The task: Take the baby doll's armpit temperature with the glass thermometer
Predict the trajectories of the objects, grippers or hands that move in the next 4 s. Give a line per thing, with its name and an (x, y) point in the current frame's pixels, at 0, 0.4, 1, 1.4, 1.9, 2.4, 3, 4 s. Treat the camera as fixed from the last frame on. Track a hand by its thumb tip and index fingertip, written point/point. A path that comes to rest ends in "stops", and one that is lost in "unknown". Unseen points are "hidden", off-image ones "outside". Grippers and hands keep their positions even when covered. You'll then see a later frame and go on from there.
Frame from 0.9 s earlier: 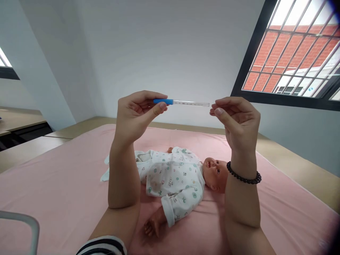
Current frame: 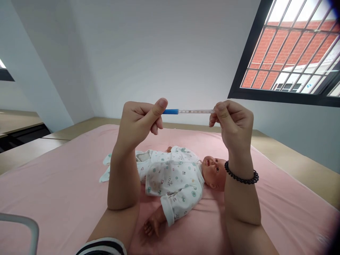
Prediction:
glass thermometer with blue end: (188, 111) (190, 113) (187, 107) (187, 114) (185, 109) (182, 108) (183, 109) (174, 112)
left hand: (167, 100)/(162, 128) (171, 98)/(157, 130) (173, 110)/(173, 102) (167, 102)/(163, 127) (170, 104)/(171, 107) (171, 108)/(173, 103) (174, 110)/(174, 107) (184, 120)/(180, 115)
right hand: (219, 104)/(215, 119) (219, 101)/(220, 127) (210, 109)/(209, 108) (216, 106)/(218, 131) (206, 111)/(204, 116) (200, 115)/(202, 110) (206, 110)/(205, 112) (182, 135)/(181, 124)

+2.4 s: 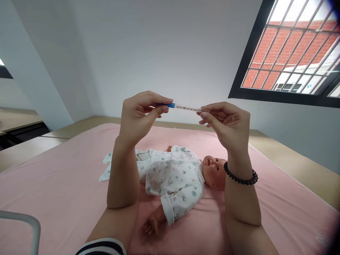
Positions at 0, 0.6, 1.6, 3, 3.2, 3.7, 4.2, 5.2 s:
glass thermometer with blue end: (183, 108) (184, 108) (175, 111) (190, 104) (192, 105) (194, 107) (193, 106) (195, 114)
left hand: (172, 107)/(174, 102) (174, 109)/(175, 106) (184, 120)/(180, 114) (168, 105)/(168, 98) (169, 105)/(170, 101) (171, 107)/(170, 108) (170, 108)/(172, 103) (175, 113)/(175, 109)
right hand: (201, 115)/(203, 110) (207, 109)/(206, 112) (183, 135)/(182, 124) (212, 106)/(212, 108) (215, 104)/(212, 111) (220, 101)/(213, 116) (213, 106)/(212, 110) (202, 117)/(201, 114)

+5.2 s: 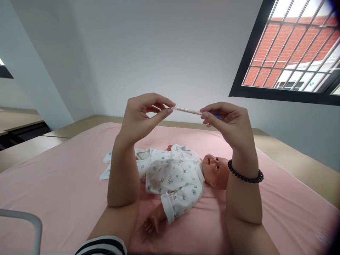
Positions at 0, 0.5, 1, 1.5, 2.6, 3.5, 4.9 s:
glass thermometer with blue end: (195, 113) (226, 99) (204, 120) hidden (207, 119) (193, 115) (197, 112)
left hand: (175, 111)/(175, 107) (146, 85)/(153, 90) (129, 80)/(146, 95) (131, 79)/(145, 97) (131, 82)/(145, 101) (133, 82)/(146, 101) (173, 113)/(175, 110)
right hand: (202, 115)/(202, 112) (228, 107)/(223, 109) (217, 115)/(216, 117) (230, 107)/(221, 109) (214, 114)/(213, 117) (215, 111)/(206, 114) (207, 111)/(206, 107)

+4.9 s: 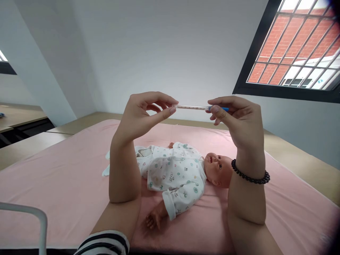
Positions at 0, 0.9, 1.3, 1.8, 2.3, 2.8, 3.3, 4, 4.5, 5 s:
glass thermometer with blue end: (201, 108) (218, 115) (207, 147) (211, 151) (211, 151) (211, 151) (211, 151) (211, 151) (211, 151) hidden
left hand: (175, 109)/(178, 106) (173, 113)/(174, 116) (167, 109)/(167, 114) (170, 110)/(169, 116) (190, 150)/(187, 150) (182, 161)/(180, 158) (181, 162)/(180, 158) (181, 161)/(180, 157) stops
right hand: (211, 108)/(210, 104) (228, 118)/(227, 114) (213, 145)/(213, 145) (215, 150)/(215, 147) (200, 162)/(194, 158) (203, 162)/(201, 161) (199, 160)/(199, 161) (198, 160)/(197, 163) (197, 162)/(196, 165) (203, 162)/(204, 162)

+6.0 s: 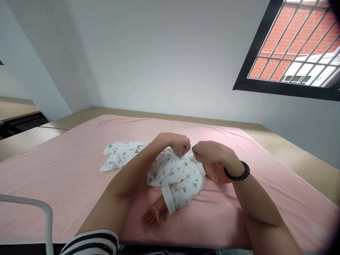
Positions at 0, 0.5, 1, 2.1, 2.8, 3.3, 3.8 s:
left hand: (179, 156)/(181, 155) (178, 157)/(181, 156) (177, 158)/(179, 160) (178, 160)/(182, 156) (167, 156)/(168, 153) (168, 154)/(170, 152) (165, 162)/(168, 160)

